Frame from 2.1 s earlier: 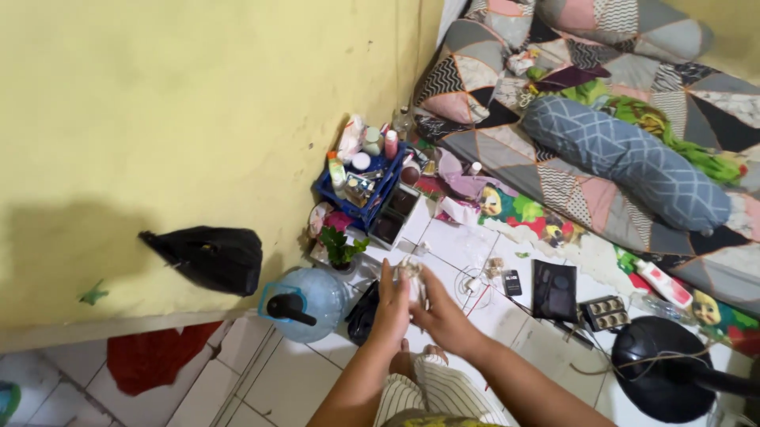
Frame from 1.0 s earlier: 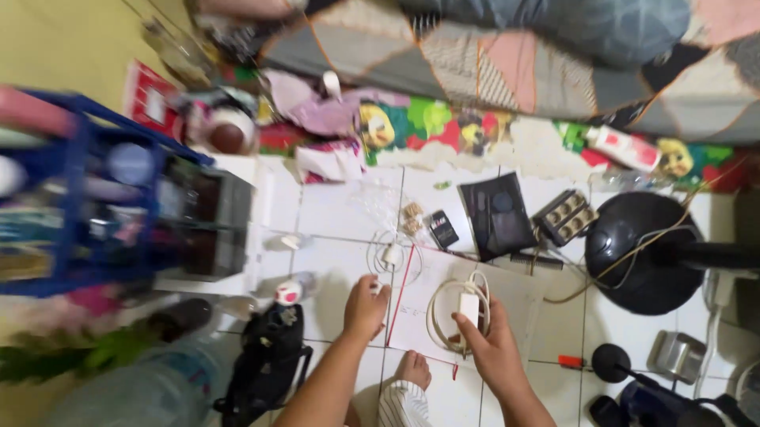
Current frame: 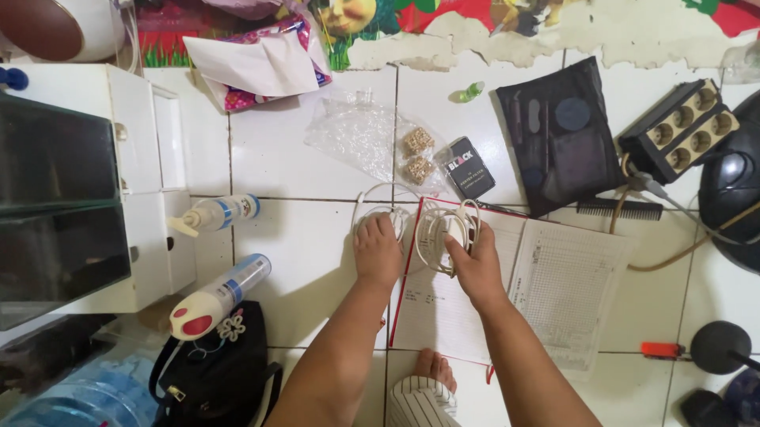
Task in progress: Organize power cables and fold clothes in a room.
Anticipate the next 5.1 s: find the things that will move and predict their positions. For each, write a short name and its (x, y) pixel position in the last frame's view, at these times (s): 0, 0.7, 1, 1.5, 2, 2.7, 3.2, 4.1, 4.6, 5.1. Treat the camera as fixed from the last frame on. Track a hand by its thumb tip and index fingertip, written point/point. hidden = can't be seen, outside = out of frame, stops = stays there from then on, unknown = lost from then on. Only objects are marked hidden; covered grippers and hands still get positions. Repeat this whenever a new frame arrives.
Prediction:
white charger with thick looped cable: (451, 235) (526, 311) hidden hidden hidden hidden hidden hidden hidden hidden
white charger with thin cable: (389, 221) (332, 271) hidden hidden hidden hidden hidden hidden hidden hidden
left hand: (398, 240)/(386, 217) (371, 286)/(349, 245) unknown
right hand: (449, 237)/(466, 219) (568, 306)/(509, 268) unknown

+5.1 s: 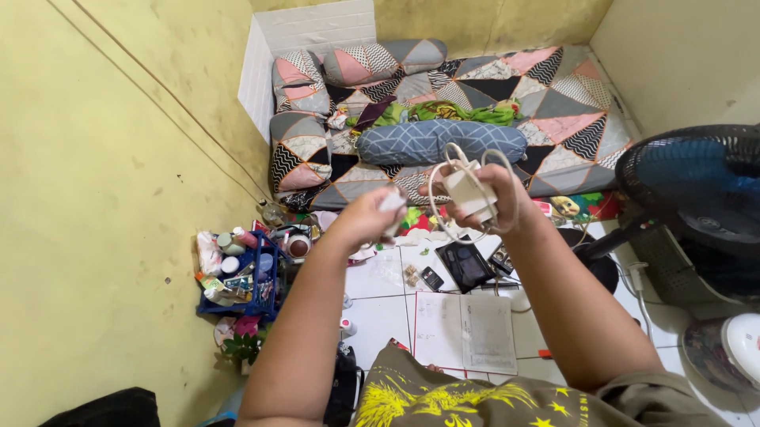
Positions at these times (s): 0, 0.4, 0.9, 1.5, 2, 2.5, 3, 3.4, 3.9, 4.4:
white charger with thick looped cable: (470, 191) (437, 244) (466, 214) (460, 215) (436, 252) (441, 252) (449, 201) (441, 205) (440, 190) (439, 185)
white charger with thin cable: (391, 203) (377, 158) (401, 222) (370, 187) (353, 166) (350, 164) (395, 209) (402, 220) (396, 219) (402, 207)
left hand: (408, 215)/(409, 210) (358, 145)/(378, 139) (400, 228)/(425, 200) (382, 183)/(380, 175) (363, 163)/(345, 141) (368, 163)/(336, 135) (411, 225)/(403, 182) (425, 245)/(418, 206) (407, 230)/(404, 194) (419, 215)/(410, 197)
right hand: (478, 173)/(440, 176) (439, 242)/(410, 220) (478, 192)/(445, 196) (482, 187)/(430, 183) (444, 240)/(409, 235) (449, 225)/(415, 224) (463, 179)/(428, 180) (455, 183)/(422, 186) (426, 197)/(431, 177) (422, 201)/(451, 173)

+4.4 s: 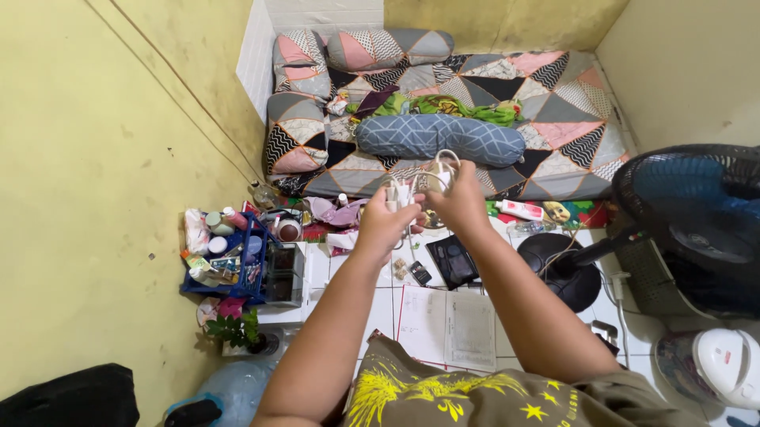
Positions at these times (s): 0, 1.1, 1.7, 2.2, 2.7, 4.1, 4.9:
white charger with thick looped cable: (441, 178) (431, 178) (372, 102) (306, 31) (256, 6) (247, 52) (321, 93)
white charger with thin cable: (401, 197) (411, 180) (356, 106) (293, 36) (249, 14) (258, 61) (330, 95)
left hand: (418, 207)/(411, 188) (410, 170)/(420, 169) (348, 113)/(361, 106) (275, 41)/(290, 40) (248, 35)/(247, 38) (310, 74)/(301, 84) (323, 75)/(328, 113)
right hand: (423, 192)/(453, 167) (416, 199)/(426, 156) (358, 121)/(372, 87) (294, 45)/(303, 19) (255, 16)/outside (262, 55)/(229, 60) (338, 85)/(302, 94)

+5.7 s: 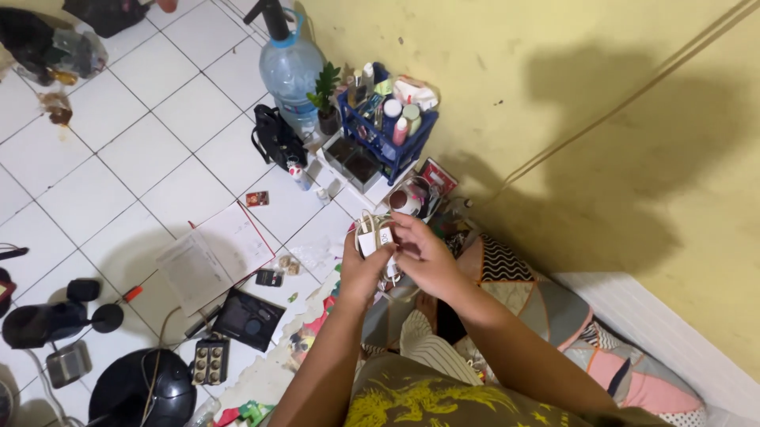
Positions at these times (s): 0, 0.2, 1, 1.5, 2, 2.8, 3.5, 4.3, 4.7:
white charger with thick looped cable: (375, 241) (379, 231) (430, 227) (346, 182) (326, 170) (371, 120) (358, 111) (356, 126) (352, 131)
white charger with thin cable: (369, 236) (372, 226) (415, 221) (334, 175) (316, 168) (362, 119) (349, 110) (346, 124) (342, 128)
white and pink plastic packet: (414, 93) (414, 93) (414, 93) (414, 93) (404, 87) hidden hidden (409, 93) (411, 72)
left hand: (388, 247)/(370, 225) (393, 233)/(375, 216) (441, 222)/(402, 189) (349, 181)/(336, 158) (330, 169)/(317, 150) (375, 120)/(363, 106) (363, 111)/(348, 95) (361, 125)/(345, 110) (356, 130)/(339, 113)
right hand: (396, 259)/(395, 214) (439, 225)/(438, 202) (448, 203)/(426, 204) (401, 157)/(388, 157) (399, 85)/(407, 63) (391, 79)/(391, 80) (388, 79)/(387, 82) (413, 85)/(412, 83) (431, 65)/(423, 55)

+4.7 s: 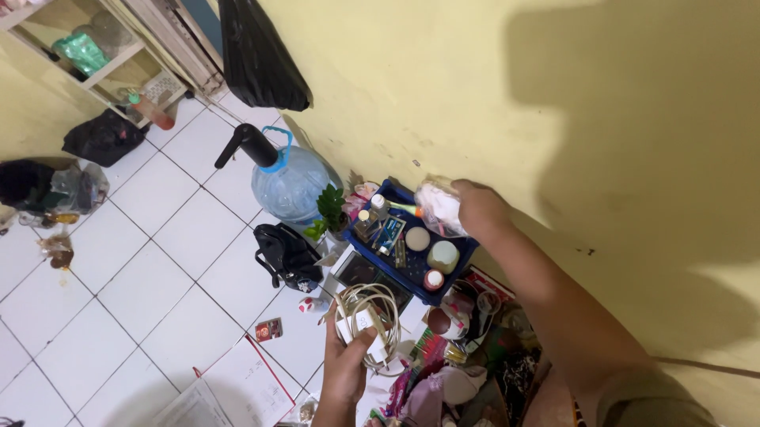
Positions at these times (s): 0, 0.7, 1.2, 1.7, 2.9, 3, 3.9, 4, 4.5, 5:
white charger with thick looped cable: (367, 327) (353, 335) (352, 337) (355, 337) (333, 347) (332, 347) (327, 350) (326, 353) (356, 326) (397, 247)
white charger with thin cable: (351, 326) (339, 334) (338, 337) (341, 338) (318, 348) (317, 348) (313, 352) (311, 356) (342, 326) (383, 246)
white and pink plastic packet: (441, 208) (401, 197) stops
bottle with pale green cap: (443, 255) (443, 255) (443, 257) (444, 248) (439, 234) stops
pink bottle with white cap: (433, 280) (433, 280) (433, 280) (433, 280) (433, 280) (433, 280) (433, 280) (434, 279) (438, 272) (447, 254)
left hand: (372, 332)/(345, 295) (358, 340)/(333, 306) (358, 341)/(332, 310) (360, 343)/(336, 311) (337, 351)/(314, 318) (335, 351)/(313, 319) (333, 357)/(311, 326) (333, 359)/(310, 327) (361, 332)/(344, 301) (395, 240)/(376, 227)
right hand: (468, 199)/(455, 184) (417, 183)/(413, 179) (446, 258)/(449, 224) (436, 265)/(445, 239) (397, 263)/(398, 263) (396, 261)/(398, 261) (375, 252)/(376, 236) (391, 255)/(395, 235) (428, 277)/(440, 260) (455, 272)/(472, 268)

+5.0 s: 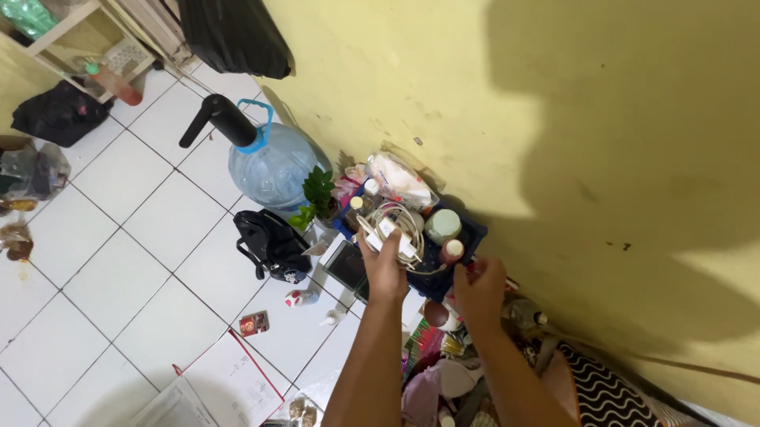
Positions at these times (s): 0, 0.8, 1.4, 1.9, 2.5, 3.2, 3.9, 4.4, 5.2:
white charger with thick looped cable: (395, 238) (410, 245) (408, 242) (410, 250) (411, 249) (416, 250) (417, 257) stops
white charger with thin cable: (379, 237) (394, 239) (395, 241) (398, 249) (402, 250) (407, 251) (409, 259) stops
left hand: (394, 231)/(371, 216) (410, 235)/(386, 230) (419, 241)/(386, 257) (407, 262)/(370, 234) (417, 262)/(385, 237) (419, 264)/(384, 235) (409, 284)/(373, 258) (400, 327)/(377, 291) outside
right hand: (459, 266)/(477, 261) (437, 261)/(421, 260) (420, 258)/(423, 262) (413, 279)/(434, 251) (418, 275)/(421, 245) (419, 278)/(428, 248) (447, 259)/(462, 235) (422, 319)/(439, 290) outside

